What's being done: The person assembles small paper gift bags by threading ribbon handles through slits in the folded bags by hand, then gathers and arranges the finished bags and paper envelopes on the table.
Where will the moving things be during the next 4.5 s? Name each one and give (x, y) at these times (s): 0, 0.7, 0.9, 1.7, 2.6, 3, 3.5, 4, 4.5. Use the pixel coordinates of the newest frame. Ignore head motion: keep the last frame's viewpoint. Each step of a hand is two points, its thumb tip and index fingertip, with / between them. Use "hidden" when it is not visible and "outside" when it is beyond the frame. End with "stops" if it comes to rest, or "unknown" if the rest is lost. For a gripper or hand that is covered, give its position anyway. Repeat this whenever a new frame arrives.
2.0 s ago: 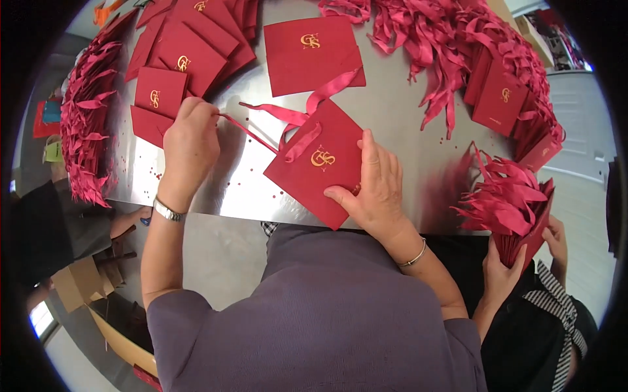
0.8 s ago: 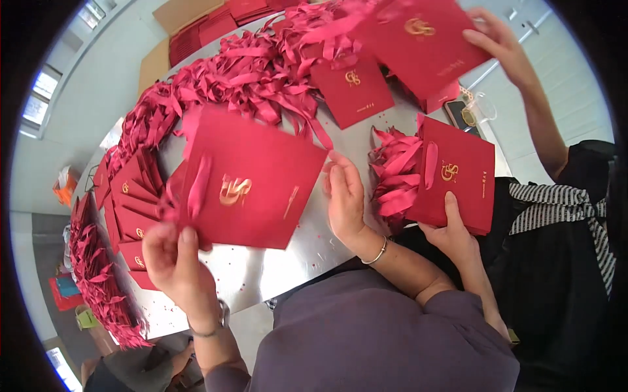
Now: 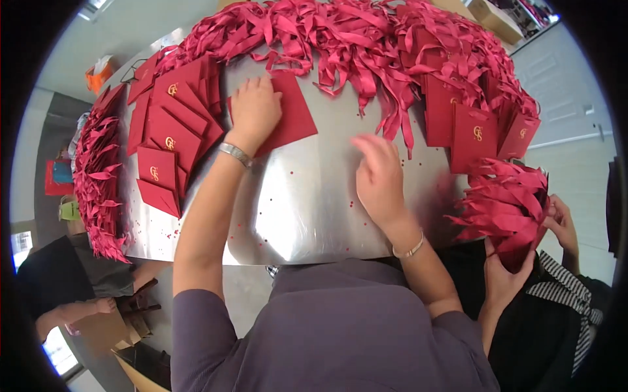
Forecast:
red paper gift bag with gold logo: (280, 116) (298, 218) (297, 226) (298, 238) (292, 238) (291, 236) (298, 231) (293, 233) (288, 237)
pink satin ribbon: (404, 125) (348, 148) (345, 146) (339, 162) (335, 167) (288, 205) (320, 197) (310, 203) (268, 223)
left hand: (276, 94)/(268, 84) (288, 190)/(281, 178) (289, 200)/(286, 189) (289, 212)/(291, 204) (275, 196)/(277, 195) (219, 195)/(219, 189) (259, 233)/(252, 225) (253, 237)/(252, 230) (260, 239)/(259, 231)
right hand: (368, 159)/(360, 142) (314, 189)/(310, 184) (312, 188)/(309, 175) (300, 205)/(303, 200) (290, 217)/(292, 183) (295, 217)/(289, 185) (351, 202)/(337, 176) (393, 263)/(364, 222) (289, 260)/(273, 239)

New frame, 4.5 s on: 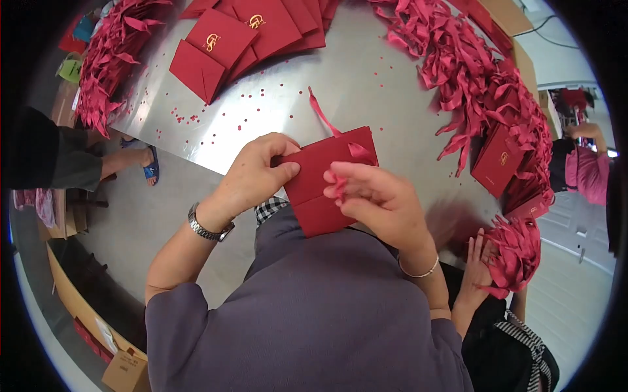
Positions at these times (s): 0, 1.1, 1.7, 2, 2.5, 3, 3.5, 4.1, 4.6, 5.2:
red paper gift bag with gold logo: (329, 180) (348, 155) (336, 154) (332, 158) (354, 147) (342, 156) (329, 165) (343, 181) (358, 167) (355, 171)
pink satin ribbon: (351, 152) (364, 109) (360, 106) (356, 102) (365, 105) (358, 103) (351, 101) (358, 113) (369, 97) (359, 108)
left hand: (295, 168)/(296, 159) (298, 139)/(303, 131) (288, 133)/(290, 127) (287, 132)/(292, 124) (292, 134)/(294, 128) (297, 130)/(298, 125) (283, 135)/(284, 133) (333, 136)/(329, 134) (343, 124)/(343, 122) (342, 123)/(344, 122)
right hand: (342, 203)/(334, 172) (323, 158)/(332, 156) (316, 159)/(318, 150) (302, 156)/(304, 150) (361, 119)/(364, 121) (389, 107)/(390, 115) (318, 149)/(319, 154) (341, 148)/(341, 143) (361, 127)/(359, 121) (350, 139)/(348, 130)

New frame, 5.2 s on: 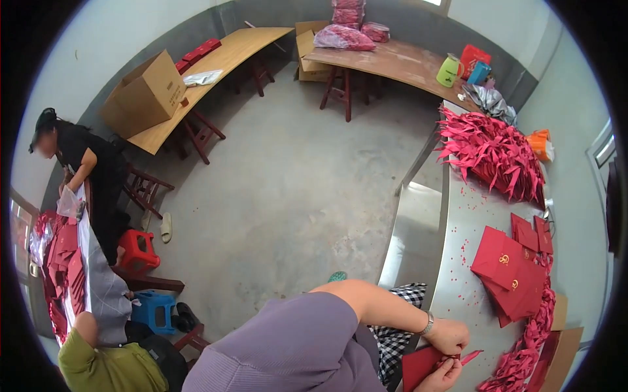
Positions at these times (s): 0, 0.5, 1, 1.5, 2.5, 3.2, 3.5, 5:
red paper gift bag with gold logo: (424, 367) (424, 354) (426, 359) (426, 363) (426, 347) (431, 342) (429, 342) (424, 350)
pink satin ribbon: (470, 358) (464, 351) (458, 359) (454, 363) (459, 353) (462, 352) (461, 353) (455, 356)
left hand: (455, 351)/(454, 351) (448, 339)/(447, 337) (450, 337)/(449, 336) (448, 344)/(447, 342) (452, 322)/(450, 323) (458, 321)/(455, 321) (458, 321)/(455, 321) (452, 323)/(448, 323)
right hand: (451, 359)/(453, 356) (442, 345)/(446, 343) (441, 346)/(443, 345) (439, 351)/(441, 349) (445, 337)/(443, 338) (451, 336)/(451, 333) (448, 335)/(448, 334) (446, 341)/(444, 343)

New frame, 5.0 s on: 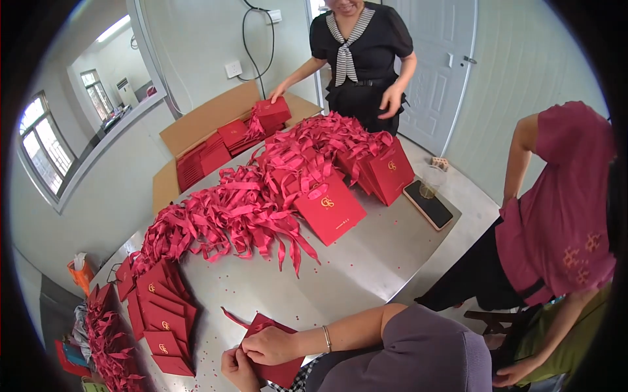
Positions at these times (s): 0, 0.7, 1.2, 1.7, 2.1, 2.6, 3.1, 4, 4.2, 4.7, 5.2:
pink satin ribbon: (250, 326) (249, 321) (261, 322) (253, 327) (243, 327) (243, 326) (253, 328) (263, 347) (271, 343) (275, 348) (259, 340)
left hand: (237, 351)/(240, 352) (246, 355)/(248, 356) (253, 352)/(253, 347) (256, 356)/(254, 352) (258, 358)/(253, 352) (253, 359)/(252, 352) (248, 355)/(246, 354) (242, 358)/(243, 357) (244, 359)/(244, 358) (245, 357)/(243, 356) (202, 350)/(200, 349)
right hand: (250, 353)/(253, 351) (253, 346)/(251, 343) (264, 346)/(263, 342) (256, 351)/(255, 349) (259, 350)/(256, 348) (259, 354)/(255, 346) (261, 363)/(248, 348) (273, 345)/(260, 330) (284, 339)/(281, 333) (297, 357)/(289, 351) (297, 357)/(287, 352)

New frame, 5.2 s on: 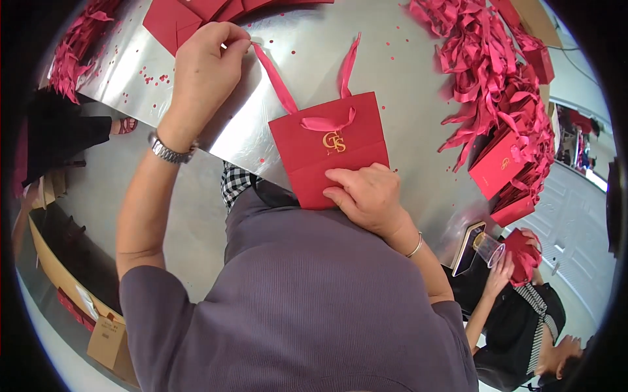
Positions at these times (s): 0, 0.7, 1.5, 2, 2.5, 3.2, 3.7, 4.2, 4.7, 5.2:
red paper gift bag with gold logo: (331, 150) (340, 151) (324, 148) (329, 148) (333, 141) (336, 147) (364, 162) (326, 152) (323, 174) (332, 169)
pink satin ribbon: (327, 124) (336, 128) (326, 124) (324, 114) (325, 98) (342, 70) (368, 119) (303, 127) (257, 136) (269, 121)
pink satin ribbon: hidden hidden hidden hidden hidden (466, 134) (452, 130) (413, 111) (423, 130) (417, 116)
left hand: (244, 44)/(242, 41) (311, 128)/(317, 110) (328, 72)/(338, 72) (265, 91)/(281, 83) (311, 91)/(313, 81) (323, 106)/(314, 96) (329, 129)/(326, 114) (325, 126)/(341, 99) (350, 141)/(344, 121) (353, 131)/(352, 113)
right hand: (329, 191)/(333, 176) (354, 120)/(352, 130) (352, 159)/(357, 146) (351, 163)/(358, 147) (343, 161)/(353, 142) (428, 148)/(432, 141) (381, 110)/(368, 102) (356, 126)/(362, 122) (360, 165)/(364, 158) (357, 133)/(360, 127)

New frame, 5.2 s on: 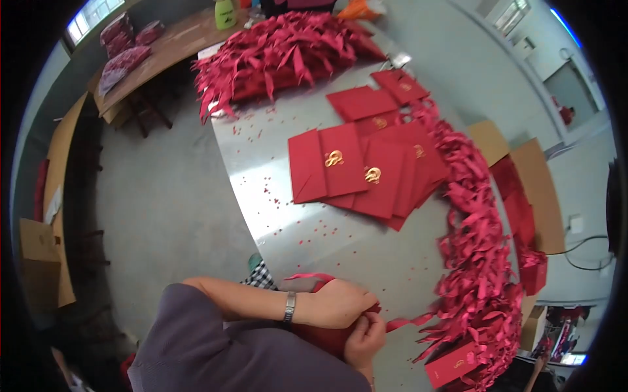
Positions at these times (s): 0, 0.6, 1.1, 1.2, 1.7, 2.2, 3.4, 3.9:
red paper gift bag with gold logo: (332, 331) (335, 327) (339, 327) (338, 327) (340, 335) (331, 326) (323, 331) (316, 324)
pink satin ribbon: (312, 278) (296, 279) (310, 273) (309, 272) (314, 274) (297, 269) (305, 257) (305, 255)
pink satin ribbon: (404, 322) (398, 322) (399, 327) (398, 327) (401, 322) (395, 326) (397, 324) (390, 329)
left hand: (360, 316)/(365, 304) (345, 316)/(347, 310) (347, 310)/(353, 309) (345, 310)/(352, 308) (351, 315)/(356, 313) (345, 307)/(353, 304) (353, 308)/(356, 314) (346, 292)/(344, 289)
right hand: (361, 317)/(364, 314) (350, 330)/(357, 327) (359, 326)/(364, 328) (358, 326)/(363, 328) (363, 325)/(365, 327) (357, 326)/(357, 329) (350, 324)/(363, 318) (329, 326)/(362, 303)

